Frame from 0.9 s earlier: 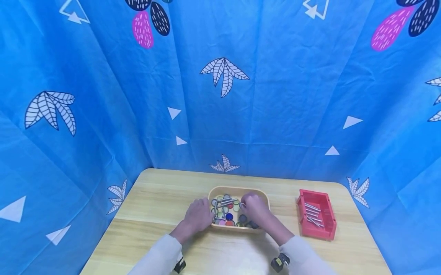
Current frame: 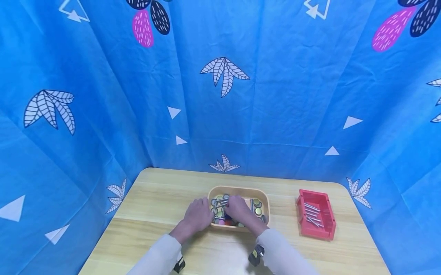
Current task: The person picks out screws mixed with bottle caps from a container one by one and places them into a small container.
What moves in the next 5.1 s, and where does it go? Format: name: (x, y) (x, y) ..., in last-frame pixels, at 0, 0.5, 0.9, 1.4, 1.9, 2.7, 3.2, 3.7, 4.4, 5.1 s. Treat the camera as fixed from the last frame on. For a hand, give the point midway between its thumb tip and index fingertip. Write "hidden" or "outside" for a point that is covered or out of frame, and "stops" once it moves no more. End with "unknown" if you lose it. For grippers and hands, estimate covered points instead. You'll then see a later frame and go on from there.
silver metal screw: hidden hidden hidden hidden hidden (238, 210) (248, 209) (258, 206) (281, 205) (300, 211)
right hand: (226, 212) (223, 212) (223, 213) (225, 214) (230, 213) (238, 209) (246, 209) (257, 207) (277, 206) (296, 210)

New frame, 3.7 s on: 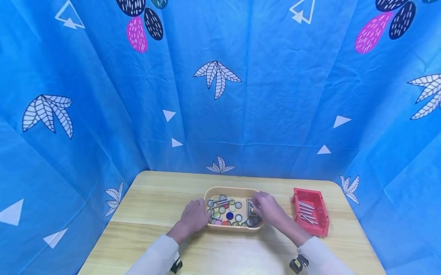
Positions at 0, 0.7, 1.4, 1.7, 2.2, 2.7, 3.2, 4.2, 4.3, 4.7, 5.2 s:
silver metal screw: (253, 205) (275, 203) (293, 208) (299, 209) (305, 214) (305, 217) (305, 219) hidden hidden hidden hidden
right hand: (252, 206) (272, 204) (289, 208) (296, 209) (303, 211) (308, 216) (308, 218) (307, 215) (307, 213) (302, 202) (280, 191)

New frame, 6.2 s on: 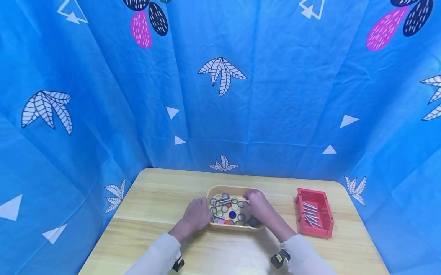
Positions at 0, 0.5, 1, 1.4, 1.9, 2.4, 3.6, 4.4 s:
silver metal screw: (219, 218) (219, 218) (219, 218) (219, 218) (219, 217) (219, 216) (232, 206) (251, 204)
right hand: (242, 202) (225, 213) (219, 219) (218, 220) (216, 222) (215, 222) (230, 210) (251, 204)

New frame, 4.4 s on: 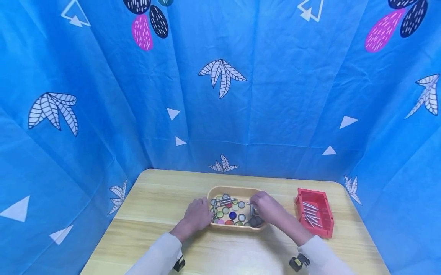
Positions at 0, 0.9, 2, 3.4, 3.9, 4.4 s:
silver metal screw: (251, 205) (275, 203) (308, 207) hidden hidden (308, 214)
right hand: (251, 205) (274, 205) (305, 209) unknown

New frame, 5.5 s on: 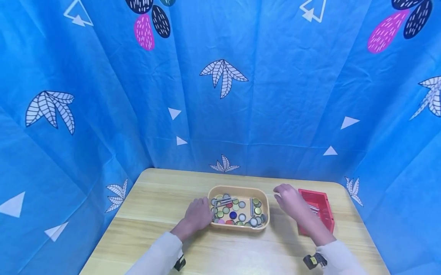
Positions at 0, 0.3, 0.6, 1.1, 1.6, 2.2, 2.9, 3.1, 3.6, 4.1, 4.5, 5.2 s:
long silver metal screw: (215, 210) (215, 210) (215, 210) (215, 210) (215, 210) (214, 210) (214, 211) (215, 210) (217, 208) (222, 203) (230, 203) (248, 202)
right hand: (272, 194) (257, 195) (244, 199) (228, 205) (218, 208) (211, 211) (211, 212) (212, 213) (217, 210) (226, 211) (234, 208) (254, 205)

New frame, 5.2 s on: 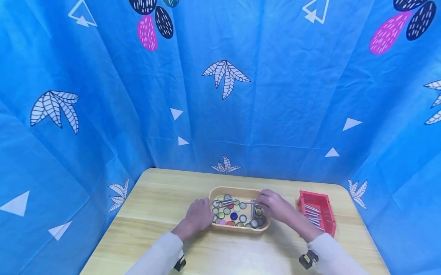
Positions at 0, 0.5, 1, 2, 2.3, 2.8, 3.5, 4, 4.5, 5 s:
long silver metal screw: (249, 202) (266, 201) (285, 201) (309, 205) (311, 206) (312, 207) (310, 209) (309, 209) (309, 209) hidden
right hand: (255, 205) (270, 203) (288, 206) (312, 208) (316, 209) (318, 212) (309, 217) (310, 216) (309, 204) (285, 189)

